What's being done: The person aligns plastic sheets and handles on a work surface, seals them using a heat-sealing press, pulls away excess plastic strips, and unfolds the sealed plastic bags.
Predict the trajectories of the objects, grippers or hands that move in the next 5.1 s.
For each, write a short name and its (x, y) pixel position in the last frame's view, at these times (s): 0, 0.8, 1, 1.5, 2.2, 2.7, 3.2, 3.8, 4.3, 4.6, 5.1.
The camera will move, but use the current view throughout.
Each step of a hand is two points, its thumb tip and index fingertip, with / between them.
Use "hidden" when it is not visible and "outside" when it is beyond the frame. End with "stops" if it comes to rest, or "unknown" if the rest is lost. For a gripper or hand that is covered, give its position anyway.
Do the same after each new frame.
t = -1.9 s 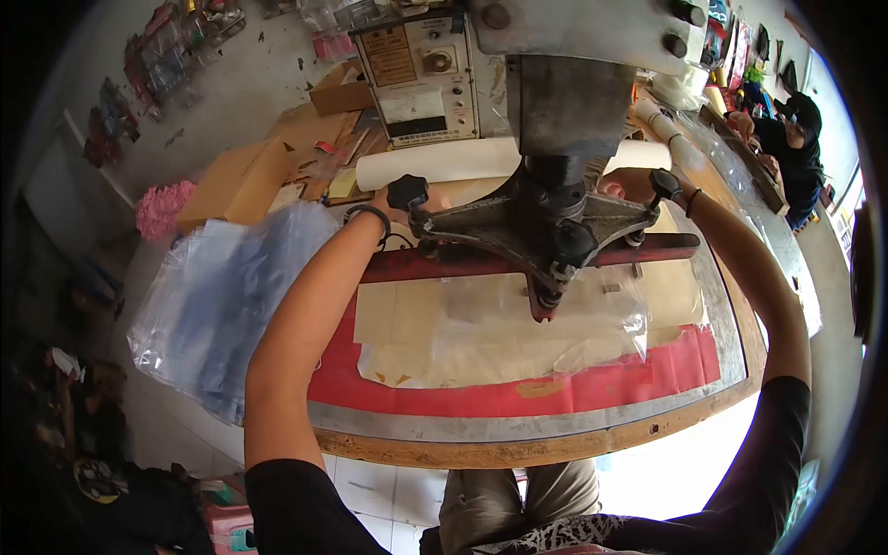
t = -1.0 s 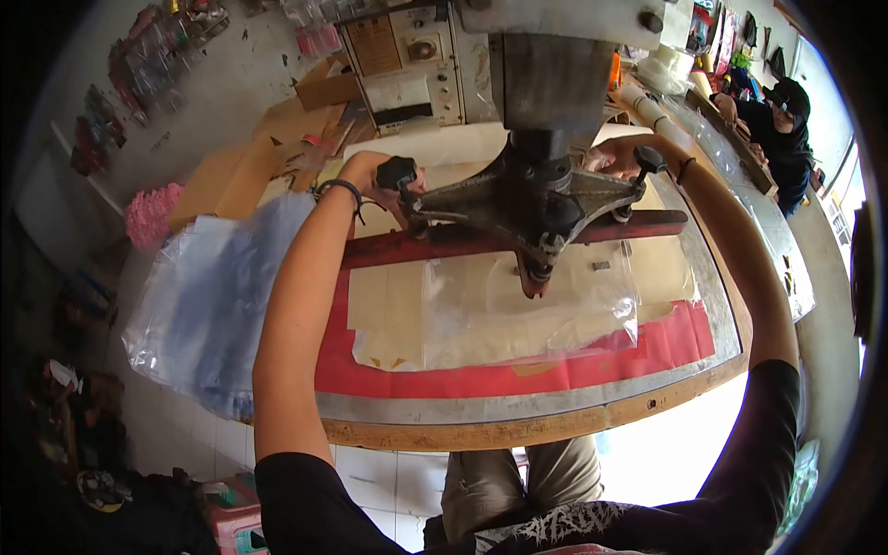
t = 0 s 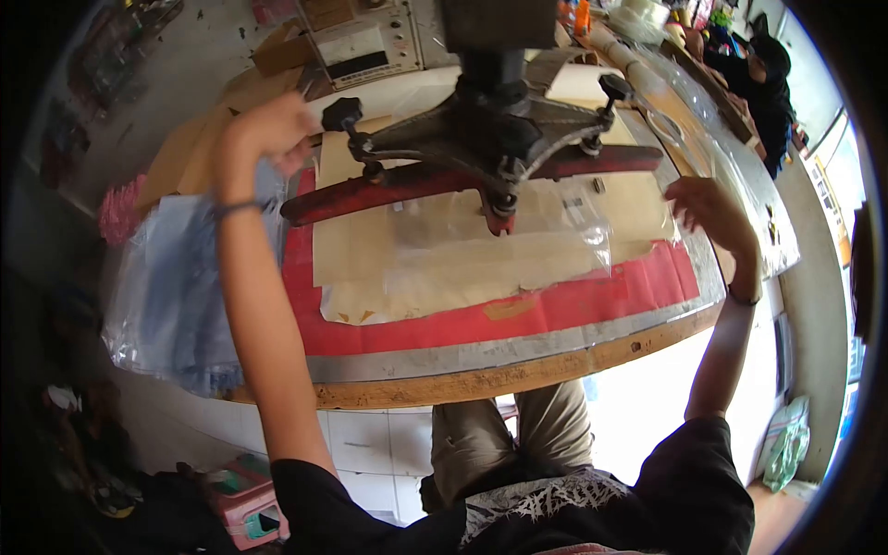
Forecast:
clear plastic sheet: (497, 243) (497, 238) (500, 235) (507, 228) (523, 227) (533, 234) (523, 226) (516, 227) (526, 219) (516, 220) (514, 223)
left hand: (312, 121)/(308, 140) (415, 237)/(409, 232) (425, 231)/(412, 222) (432, 219)/(411, 207) (435, 221)/(416, 217) (441, 248)/(418, 202) (430, 207)/(434, 196) (444, 211)/(443, 200) (440, 217)/(443, 197) (439, 217)/(447, 205) (439, 213)/(444, 204)
right hand: (676, 189)/(669, 199) (600, 198)/(604, 194) (600, 191)/(607, 187) (595, 190)/(606, 182) (591, 114)/(584, 117) (580, 113)/(574, 115) (575, 109)/(569, 110) (659, 79)/(655, 68) (617, 195)/(608, 200) (612, 204)/(610, 197) (612, 196)/(612, 186)

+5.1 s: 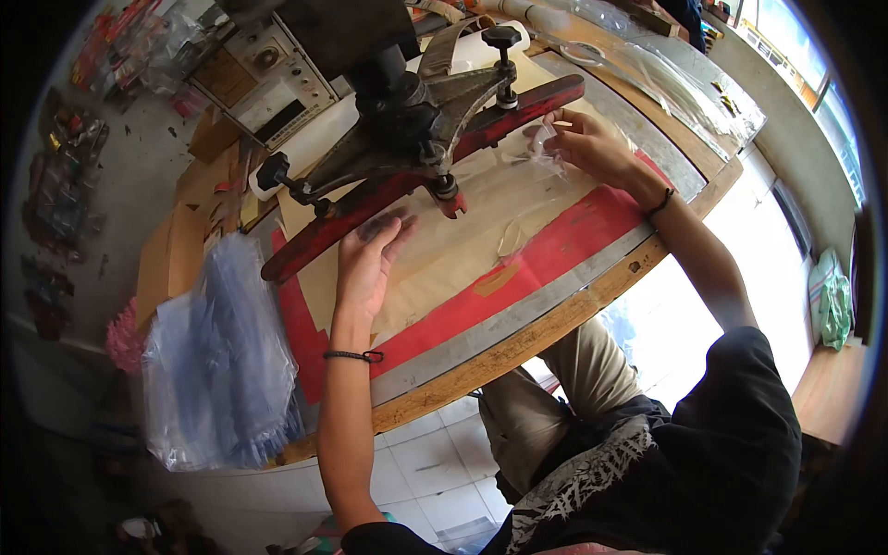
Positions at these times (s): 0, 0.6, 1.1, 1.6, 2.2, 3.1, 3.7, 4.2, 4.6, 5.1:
clear plastic sheet: (472, 201) (460, 203) (466, 203) (450, 201) (457, 186) (435, 196) (462, 184) (462, 184) (454, 180) (453, 189)
left hand: (395, 221)/(398, 211) (395, 211)/(395, 204) (408, 253)/(380, 227) (410, 239)/(383, 219) (449, 228)/(425, 196) (449, 234)/(403, 207) (449, 234)/(411, 202) (446, 234)/(407, 202) (445, 236)/(401, 207) (450, 233)/(426, 201)
right hand: (548, 136)/(545, 127) (541, 140)/(542, 117) (532, 137)/(532, 125) (522, 168)/(507, 146) (508, 177)/(499, 152) (510, 174)/(495, 152) (546, 154)/(535, 132) (530, 171)/(537, 146) (531, 183)/(526, 142) (527, 190)/(521, 145)

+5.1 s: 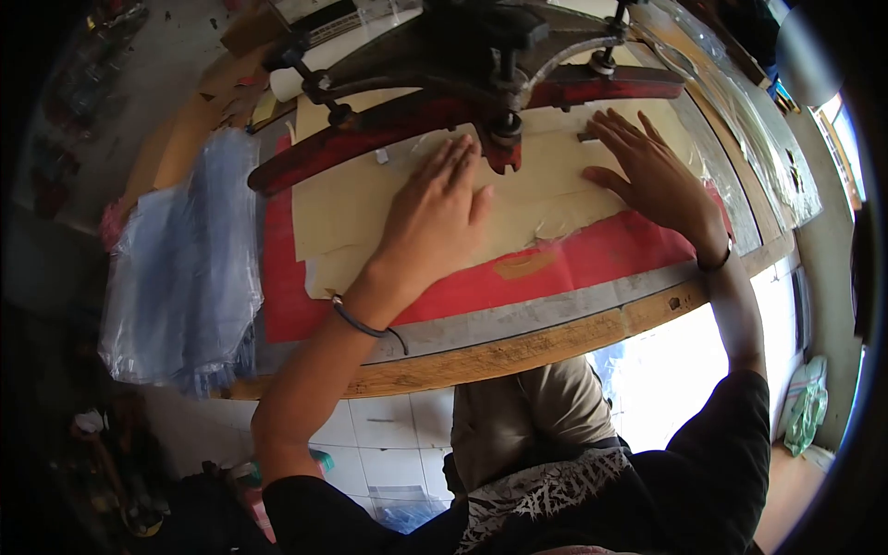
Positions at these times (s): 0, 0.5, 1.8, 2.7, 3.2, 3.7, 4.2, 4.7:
clear plastic sheet: (506, 142) (486, 144) (533, 145) (513, 141) (497, 135) (501, 138) (519, 138) (502, 143)
left hand: (488, 191)/(469, 145) (483, 194)/(443, 149) (440, 171)/(416, 174) (413, 211)/(391, 169) (418, 200)/(393, 161) (421, 202)/(400, 161) stops
right hand: (591, 173)/(597, 121) (591, 166)/(588, 123) (623, 145)/(614, 133) (623, 132)/(608, 121) (624, 140)/(609, 125) (623, 140)/(608, 126) (624, 149)/(610, 129) (621, 150)/(605, 128)

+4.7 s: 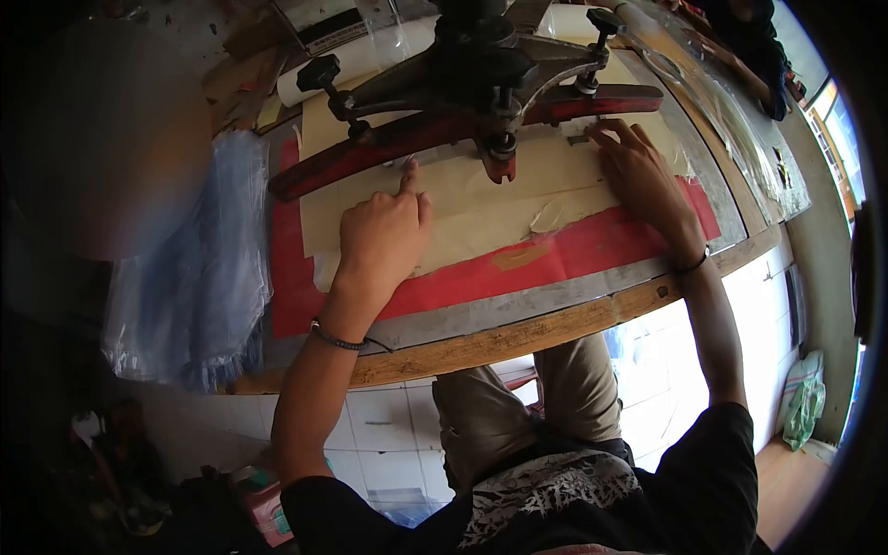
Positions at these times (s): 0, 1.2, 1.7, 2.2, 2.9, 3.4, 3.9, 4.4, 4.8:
clear plastic sheet: (499, 147) (489, 152) (509, 154) (519, 160) (519, 160) (503, 157) (502, 157) (504, 149) (506, 151)
left hand: (419, 199)/(409, 166) (416, 198)/(403, 166) (419, 197)/(408, 166) (432, 306)/(413, 267) (409, 238)/(389, 197) (407, 212)/(403, 174) (404, 214)/(402, 177) (401, 202)/(386, 174) (401, 201)/(392, 180)
right hand: (608, 152)/(593, 132) (612, 156)/(593, 135) (614, 161)/(596, 133) (640, 253)/(636, 217) (621, 163)/(608, 144) (611, 150)/(598, 131) (609, 153)/(597, 134) (606, 152)/(605, 119) (609, 155)/(605, 120)

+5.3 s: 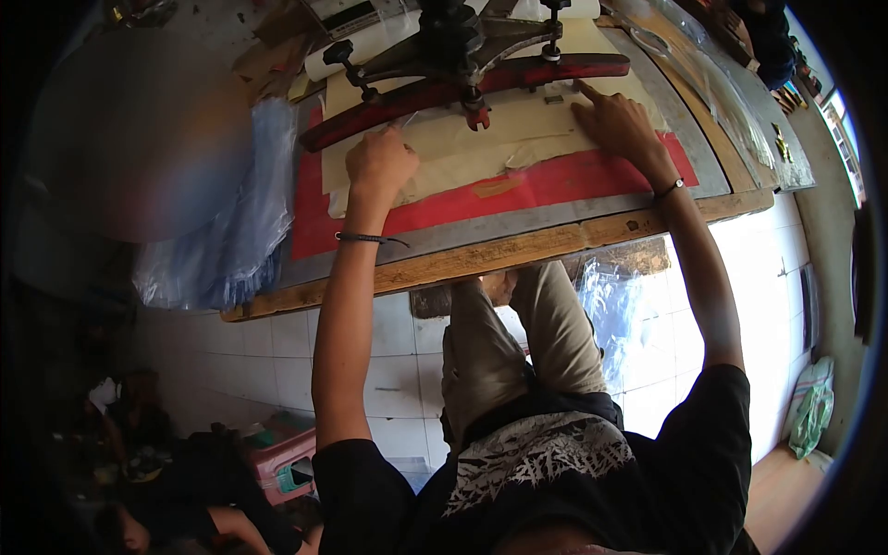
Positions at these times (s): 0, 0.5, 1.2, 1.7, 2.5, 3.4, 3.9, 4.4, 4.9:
clear plastic handle strip: hidden hidden hidden hidden hidden (735, 114) (621, 295) (555, 297) (557, 291)
left hand: (402, 148)/(398, 120) (406, 149)/(403, 126) (417, 166)/(408, 137) (441, 218)/(416, 180) (444, 217)/(420, 179) (441, 212)/(417, 177) (600, 316)/(595, 243) (557, 291)/(534, 269) (547, 302)/(542, 278)
right hand: (577, 108)/(577, 79) (584, 113)/(575, 93) (590, 115)/(582, 98) (615, 189)/(613, 166) (627, 196)/(621, 172) (740, 111)/(741, 111) (665, 302)/(669, 285) (560, 328)/(551, 284) (586, 301)/(577, 291)

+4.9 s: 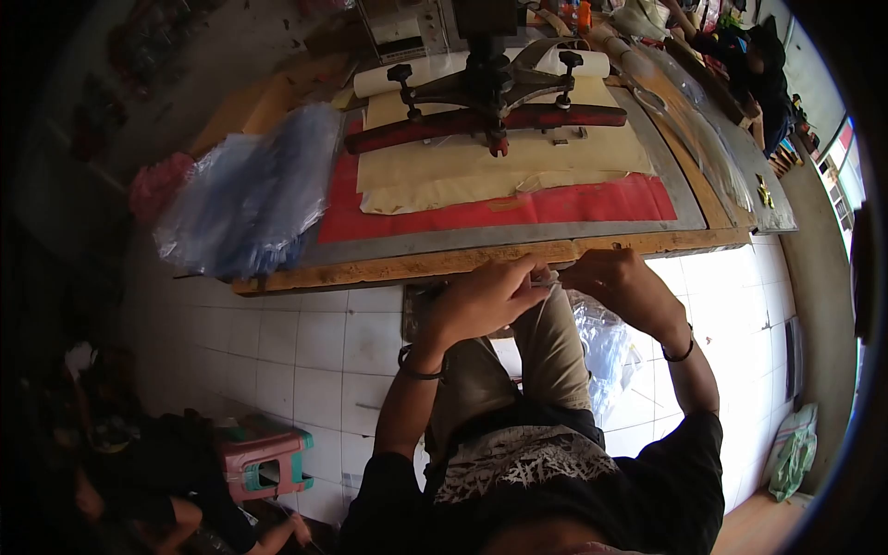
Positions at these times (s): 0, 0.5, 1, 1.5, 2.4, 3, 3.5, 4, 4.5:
clear plastic handle strip: (552, 280) (530, 186) (514, 164) (513, 166) (513, 171) (513, 161) stops
left hand: (543, 289)/(540, 272) (493, 191)/(503, 190) (466, 167)/(480, 158) (463, 166)/(473, 155) (467, 156)/(467, 152) (470, 151)/(471, 149) stops
right hand: (575, 289)/(568, 280) (571, 185)/(562, 184) (567, 160)/(551, 152) (565, 162)/(554, 156) (558, 167)/(553, 159) (561, 160)/(556, 151) (560, 160)/(556, 152) (559, 154)/(555, 146) (558, 153)/(553, 146)

